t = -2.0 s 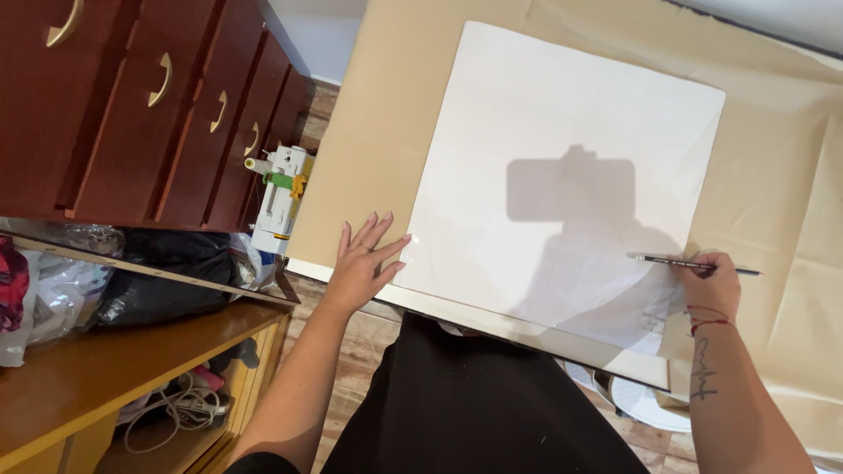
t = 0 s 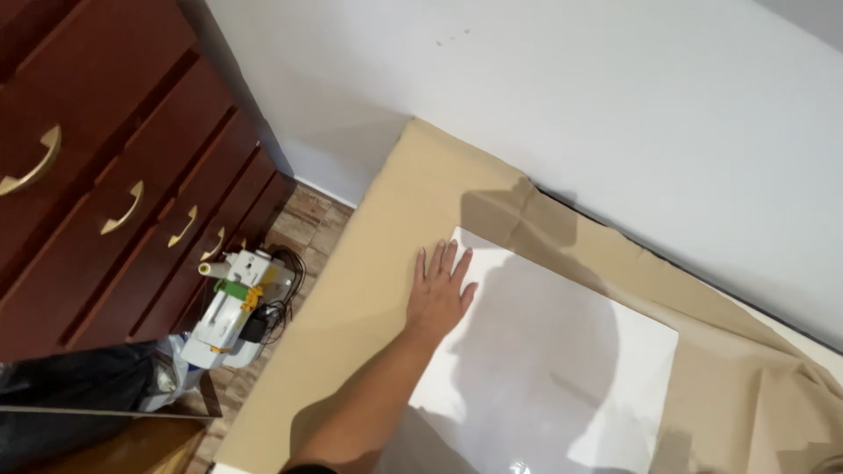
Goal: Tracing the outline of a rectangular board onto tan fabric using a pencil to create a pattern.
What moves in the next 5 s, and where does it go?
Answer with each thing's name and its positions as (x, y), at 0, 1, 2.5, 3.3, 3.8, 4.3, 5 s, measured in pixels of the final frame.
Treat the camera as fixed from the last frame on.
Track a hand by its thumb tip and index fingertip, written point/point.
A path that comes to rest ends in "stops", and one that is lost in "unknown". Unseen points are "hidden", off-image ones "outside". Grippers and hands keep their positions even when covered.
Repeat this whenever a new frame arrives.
black pencil: hidden (505, 240) (582, 292) (673, 350) (691, 365) (681, 358) (681, 353)
left hand: (476, 284)/(470, 250) (471, 284)/(467, 251) (470, 284)/(466, 250) (472, 283)/(470, 247) (474, 281)/(471, 246) (500, 264)/(498, 242) (640, 363)/(648, 346)
right hand: (677, 428)/(690, 410) (465, 228)/(466, 222) (543, 272)/(542, 269) (634, 318)/(635, 317) (661, 331)/(658, 328) (654, 327)/(657, 324) (654, 323)/(654, 320)

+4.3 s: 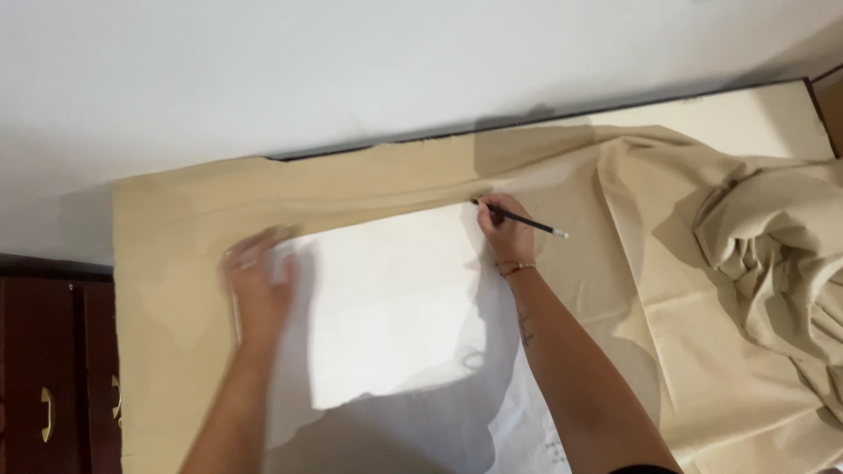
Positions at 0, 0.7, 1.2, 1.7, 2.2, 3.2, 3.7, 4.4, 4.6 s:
black pencil: (520, 219) (520, 212) (549, 185) (525, 191) (555, 183) (540, 225) (553, 275) (571, 344) (576, 365)
left hand: (300, 259)/(281, 241) (489, 250)/(484, 231) (502, 239)/(496, 207) (503, 240)/(495, 211) (503, 240)/(496, 210) (513, 240)/(496, 205) stops
right hand: (481, 208)/(483, 203) (480, 203)/(480, 200) (501, 191)/(498, 187) (482, 198)/(478, 193) (508, 190)/(505, 186) (507, 208)/(508, 202) (522, 248)/(520, 241) (540, 310)/(539, 305) (546, 325)/(544, 320)

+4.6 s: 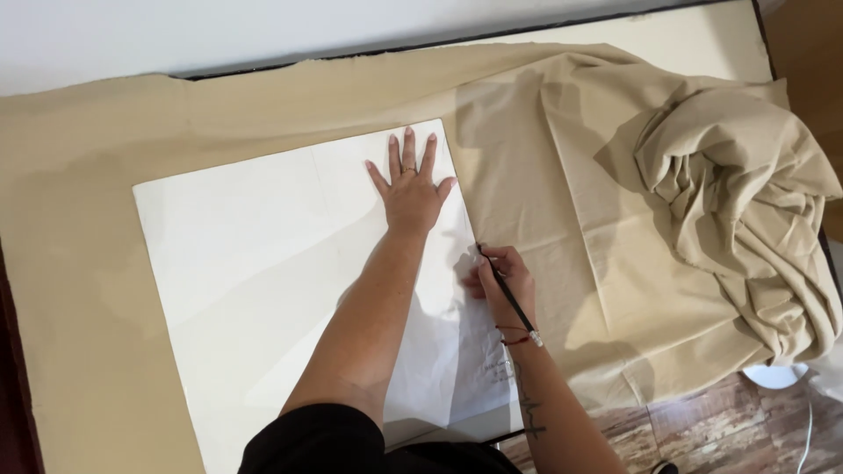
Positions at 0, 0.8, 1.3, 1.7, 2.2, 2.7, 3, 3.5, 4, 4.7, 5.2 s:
white rectangular board: (320, 296) (320, 296) (320, 296) (320, 296) (320, 296) (320, 296) (320, 296) (320, 296) (304, 320) (303, 344) (434, 347)
black pencil: (510, 296) (532, 392) (528, 398) (523, 395) (539, 385) (558, 435) (561, 444) (571, 393) (464, 365) (465, 382) (581, 377)
left hand: (450, 176)/(431, 137) (450, 176)/(432, 137) (454, 176)/(451, 154) (503, 283)/(528, 264) (490, 357)/(510, 326) (505, 373)/(508, 324) (509, 375)/(508, 324) (447, 333)/(457, 307) (175, 430)/(159, 397) (128, 447)/(135, 417) (313, 399)/(293, 367)
right hand: (481, 258)/(480, 254) (504, 344)/(503, 343) (505, 352)/(506, 346) (499, 350)/(501, 343) (506, 350)/(507, 343) (520, 396)/(522, 390) (521, 408)/(524, 401) (548, 382)/(531, 383) (449, 395)/(453, 379) (462, 412)/(474, 410) (570, 401)/(564, 391)

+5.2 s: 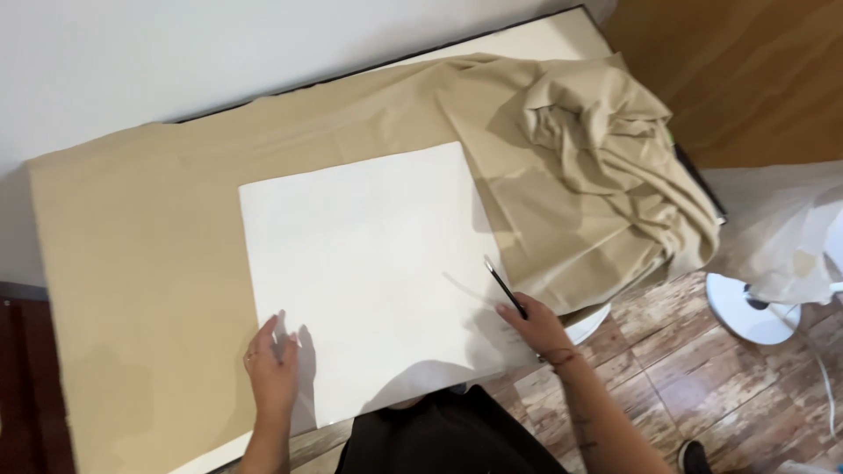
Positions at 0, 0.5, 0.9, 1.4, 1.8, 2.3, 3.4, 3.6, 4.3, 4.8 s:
white rectangular board: (379, 279) (442, 291) (620, 400) outside outside outside outside outside hidden hidden
black pencil: (507, 290) (578, 284) outside outside outside outside outside (585, 425) (641, 176) hidden
tan fabric: (408, 132) (408, 132) (408, 132) (408, 132) (408, 132) (408, 132) (408, 132) (408, 132) (489, 110) (350, 150)
left hand: (289, 338)/(272, 318) (316, 333)/(317, 318) (362, 315)/(372, 298) (411, 343)/(432, 321) (400, 345)/(419, 322) (392, 352)/(411, 327) (405, 368)/(418, 347) (426, 380)/(440, 352) (472, 290)/(459, 315) (212, 231)/(222, 257)
right hand: (499, 308)/(500, 308) (572, 306)/(571, 304) outside outside outside outside outside (569, 436)/(576, 446) (638, 200)/(662, 186) (684, 114)/(688, 100)

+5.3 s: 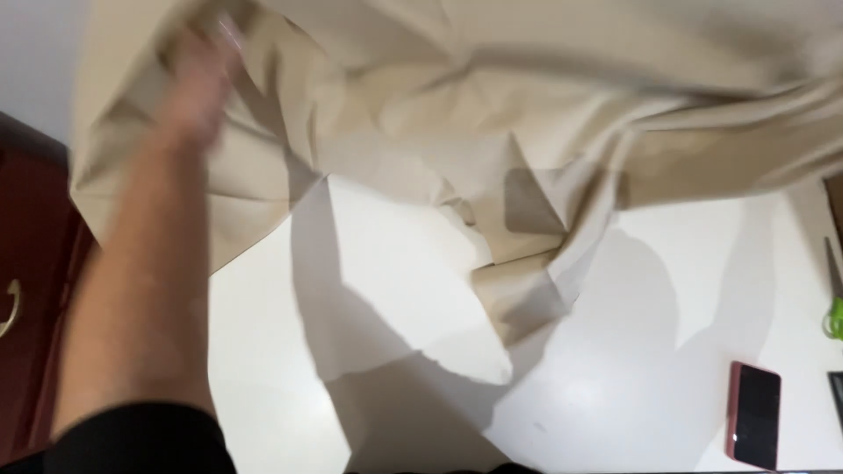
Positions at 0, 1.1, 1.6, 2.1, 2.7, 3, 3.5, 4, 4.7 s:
black pencil: hidden hidden hidden hidden (715, 351) (618, 248) (643, 226) (678, 196) hidden
tan fabric: (435, 105) (544, 184) (503, 258) (508, 282) (437, 281) (419, 272) (462, 321) (435, 305) (418, 273)
left hand: (230, 52)/(212, 46) (345, 162)/(348, 175) (308, 325)/(322, 316) (517, 399)/(500, 390) (329, 397)/(287, 376) outside/(431, 461) outside (268, 324)/(258, 329) (269, 223)/(262, 214)

